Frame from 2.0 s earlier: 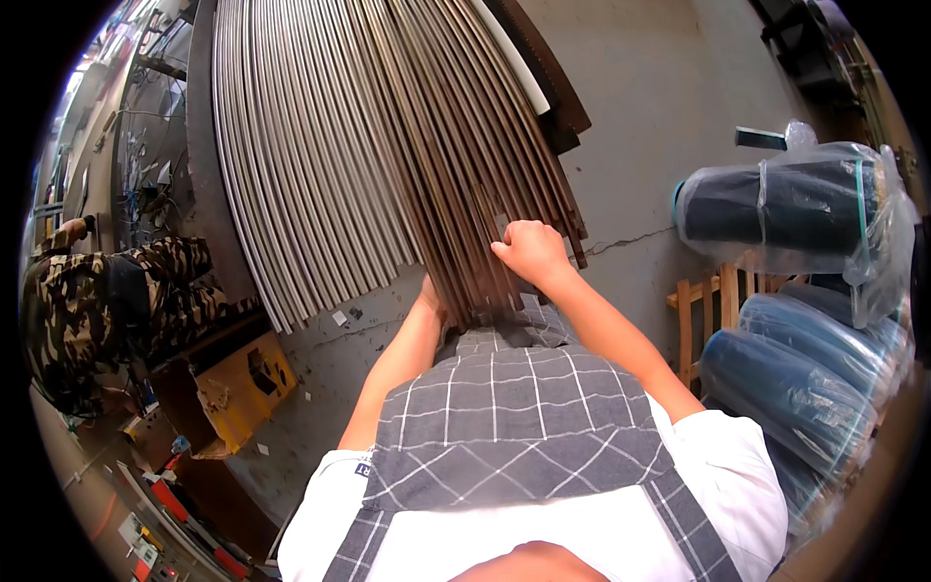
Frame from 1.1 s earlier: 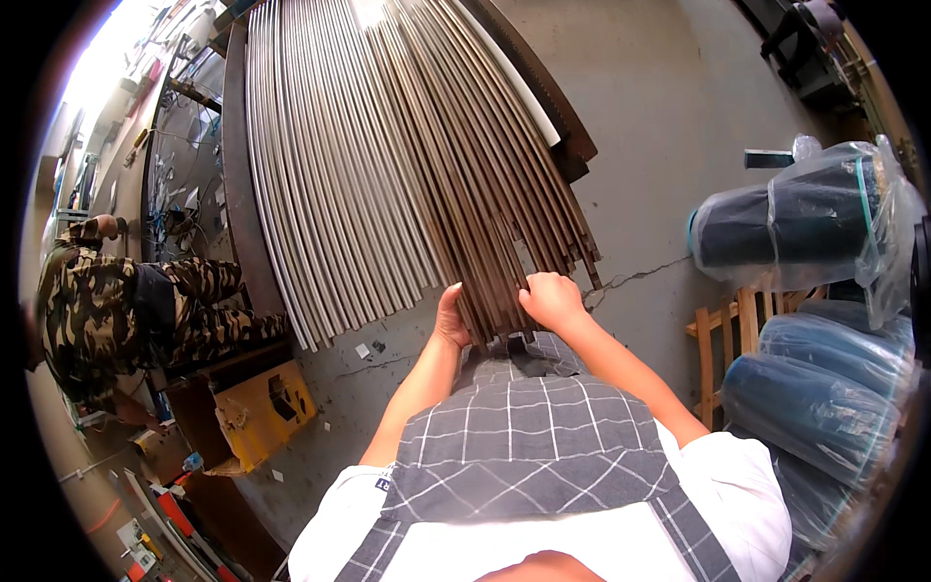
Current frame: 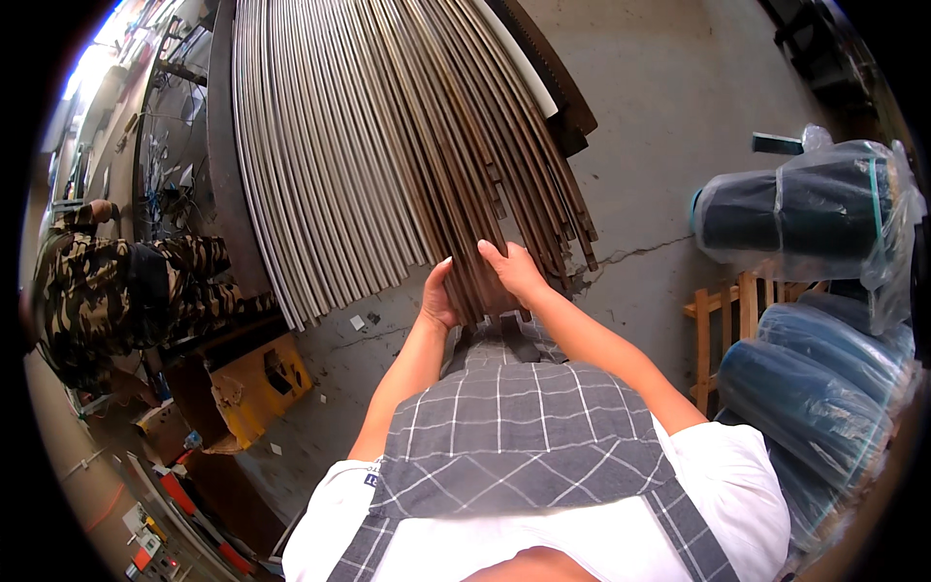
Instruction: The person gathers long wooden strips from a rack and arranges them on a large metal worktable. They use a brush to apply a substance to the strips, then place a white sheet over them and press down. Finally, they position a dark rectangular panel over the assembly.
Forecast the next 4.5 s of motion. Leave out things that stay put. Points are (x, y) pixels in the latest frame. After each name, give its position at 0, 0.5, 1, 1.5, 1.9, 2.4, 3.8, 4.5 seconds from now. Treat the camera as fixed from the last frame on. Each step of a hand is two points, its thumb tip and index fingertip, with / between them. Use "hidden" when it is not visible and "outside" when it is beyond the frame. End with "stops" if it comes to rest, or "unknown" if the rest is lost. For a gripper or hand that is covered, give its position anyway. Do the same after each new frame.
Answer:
bundle of long brown strips: (433, 160) (429, 141) (442, 151) (503, 235) (513, 277) (428, 378) (247, 500) (202, 487)
left hand: (445, 257)/(478, 253) (455, 254)/(491, 249) (510, 290)/(538, 291) (464, 210)/(513, 220) (481, 243)/(504, 239) (373, 395)/(383, 378) (251, 535)/(247, 527) (207, 515)/(205, 508)
right hand: (482, 246)/(487, 252) (481, 272)/(489, 240) (487, 227)/(461, 236) (595, 388)/(567, 377) (630, 415)/(612, 409) (642, 351)/(630, 339) (246, 468)/(256, 460) (200, 469)/(209, 463)

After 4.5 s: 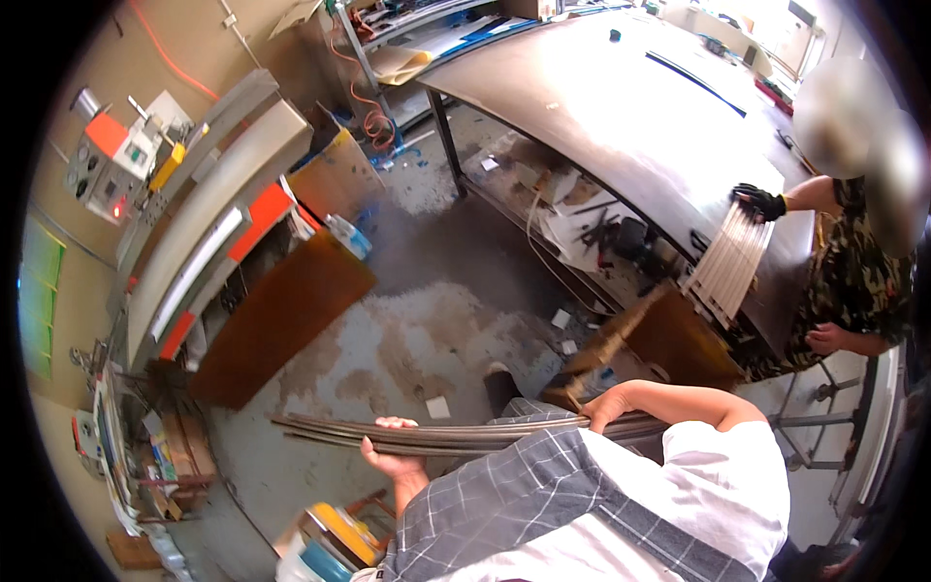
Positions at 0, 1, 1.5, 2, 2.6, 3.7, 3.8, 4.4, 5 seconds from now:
bundle of long brown strips: (487, 436) (399, 190) (407, 164) (376, 168) (418, 156) (499, 91) (503, 89) (508, 76) (508, 80)
left hand: (366, 438)/(380, 425) (319, 218)/(328, 213) (343, 185)/(351, 181) (373, 165)/(377, 159) (392, 161)/(404, 178) (453, 116)/(456, 126) (456, 115)/(459, 126) (459, 85)/(461, 82) (495, 93)/(516, 88)
right hand: (590, 448)/(577, 444) (465, 169)/(465, 184) (461, 144)/(464, 158) (340, 185)/(350, 201) (396, 172)/(402, 183) (521, 84)/(542, 77) (525, 81)/(544, 76) (476, 107)/(499, 101) (467, 120)/(478, 137)

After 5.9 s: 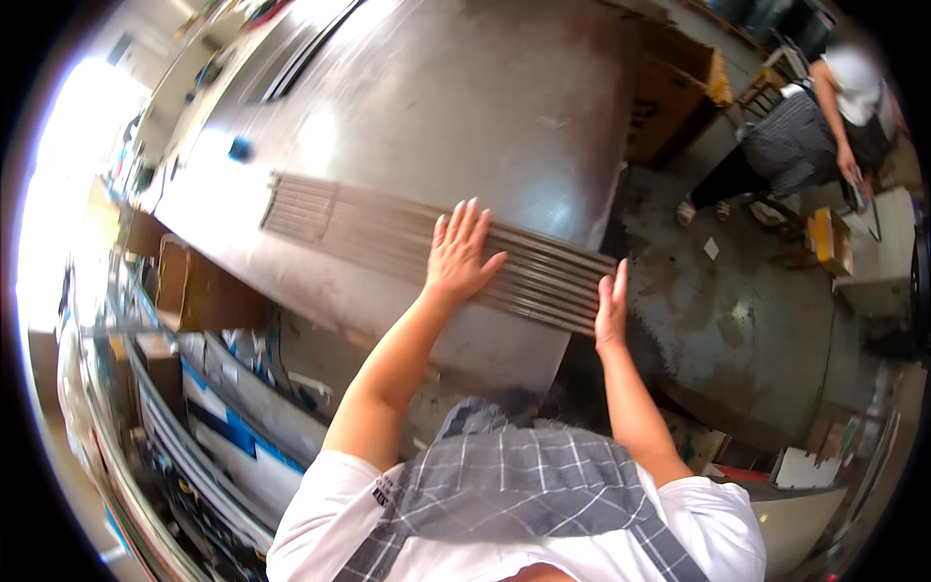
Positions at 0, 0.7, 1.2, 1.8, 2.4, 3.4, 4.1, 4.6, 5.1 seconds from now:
bundle of long brown strips: (444, 250) (436, 245) (397, 230) (410, 240) (422, 241) (418, 238) (428, 244) (433, 245) (437, 245)
left hand: (502, 255)/(486, 210) (473, 255)/(469, 218) (278, 222)/(263, 210) (292, 185)/(285, 173) (348, 209)/(343, 177) stops
right hand: (606, 286)/(620, 268) (590, 276)/(622, 268) (611, 268)/(645, 272) (603, 266)/(634, 269) (603, 276)/(634, 269) (582, 248)/(613, 247) (549, 237)/(558, 241) (561, 239)/(562, 240) (568, 240)/(567, 239)

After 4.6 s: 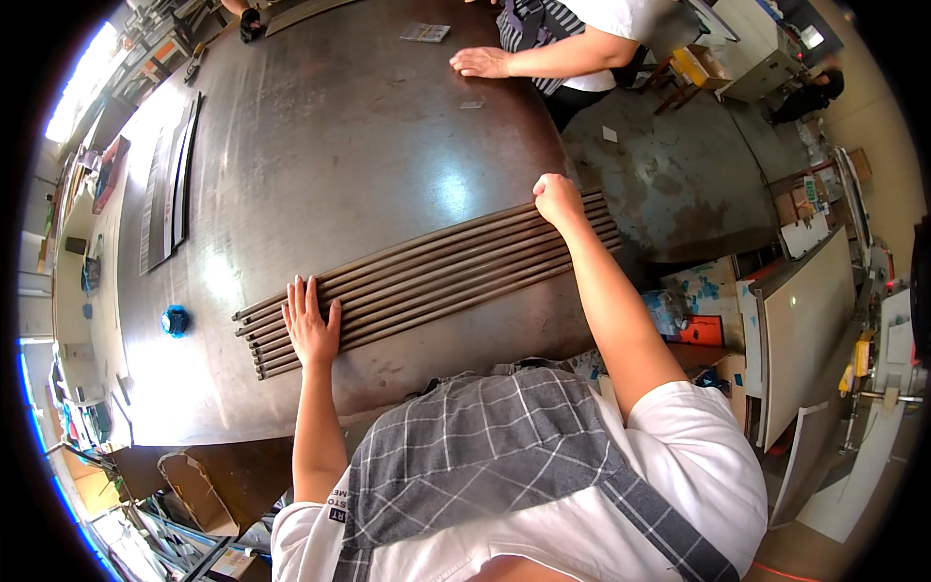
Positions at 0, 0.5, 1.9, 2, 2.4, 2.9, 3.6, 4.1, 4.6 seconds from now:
bundle of long brown strips: (433, 275) (434, 274) (437, 272) (437, 273) (434, 272) (428, 277) (429, 271) (411, 271) (426, 278)
right hand: (536, 196)/(536, 196) (540, 194)/(538, 194) (517, 251)/(531, 198) (516, 252)/(531, 199) (516, 273)/(530, 211) (470, 270)/(484, 222) (462, 261)/(475, 211) (350, 260)/(360, 218) (378, 287)/(388, 246)

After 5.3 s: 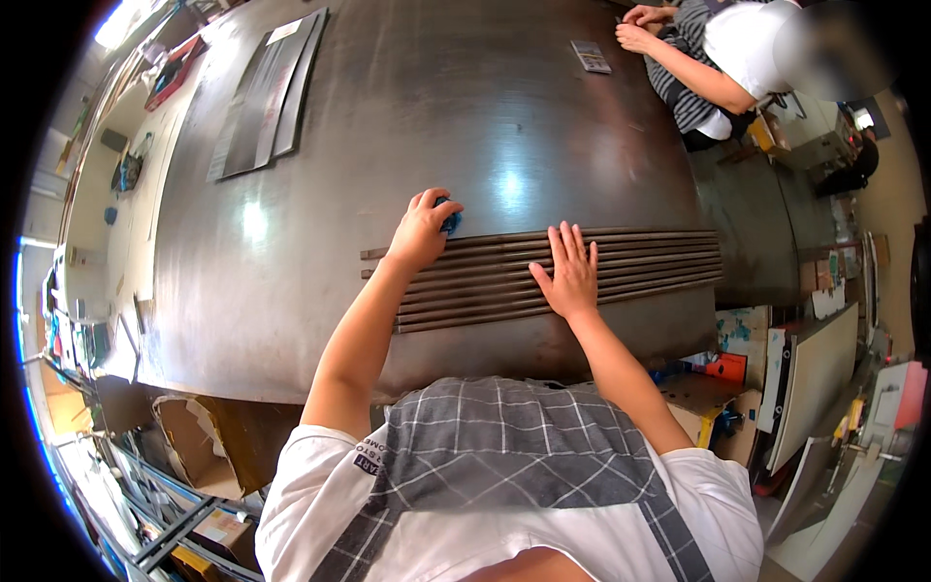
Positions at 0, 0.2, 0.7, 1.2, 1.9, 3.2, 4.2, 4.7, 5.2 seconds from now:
bundle of long brown strips: (545, 274) (548, 271) (559, 260) (556, 270) (556, 270) (556, 270) (556, 270) (556, 270) (572, 267)
single long brown strip: hidden hidden hidden hidden (655, 94) (552, 193) (546, 227) stops
small blue wrapped weight: (444, 217) (449, 218) (435, 222) (417, 226) (417, 226) (361, 226) (395, 206) (423, 215) (411, 218)
left hand: (437, 229)/(457, 205) (454, 236)/(462, 208) (453, 241)/(441, 201) (335, 318)/(310, 312) (344, 289)/(320, 281) (368, 222)/(364, 203) (397, 206)/(398, 185) (427, 220)/(428, 202) (467, 270)/(454, 235)
right hand: (536, 264)/(556, 228) (534, 265)/(556, 230) (527, 262)/(549, 228) (640, 306)/(668, 291) (650, 149)/(674, 124) (565, 199)/(595, 193) (532, 228)/(539, 222) (539, 235)/(536, 224) (667, 262)/(683, 254)

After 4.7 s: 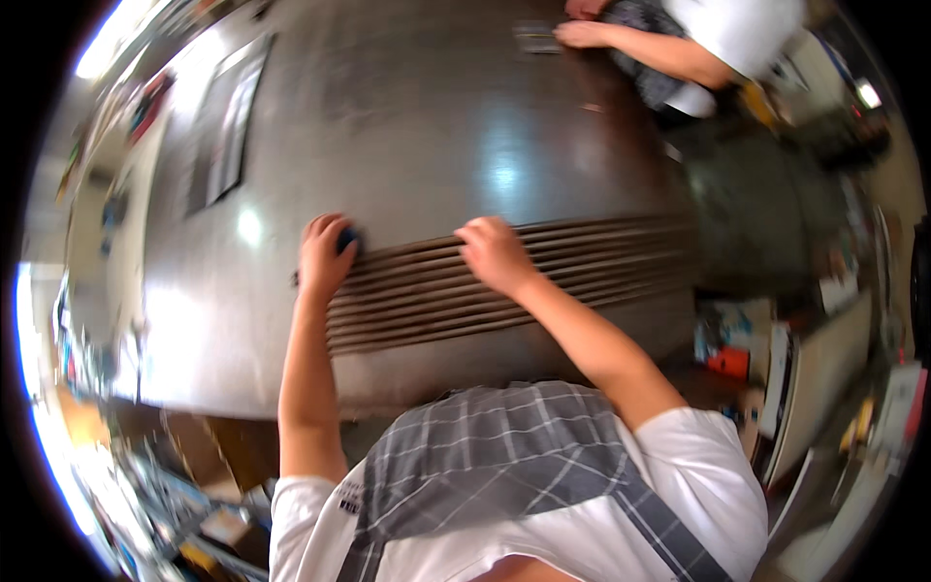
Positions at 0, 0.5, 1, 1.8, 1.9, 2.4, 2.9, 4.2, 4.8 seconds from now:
blue-handled brush: hidden hidden hidden (112, 211) (112, 211) (112, 211) (112, 211) (102, 192) (108, 194)
left hand: (350, 245)/(348, 226) (393, 291)/(374, 257) (391, 347)/(379, 330) unknown
right hand: (465, 247)/(461, 235) (625, 263)/(644, 253) (534, 315)/(542, 297) (270, 400)/(272, 397) (256, 399)/(259, 396) (177, 346)/(180, 344) (125, 272)/(124, 268) (97, 197)/(98, 188) (101, 192)/(105, 190)

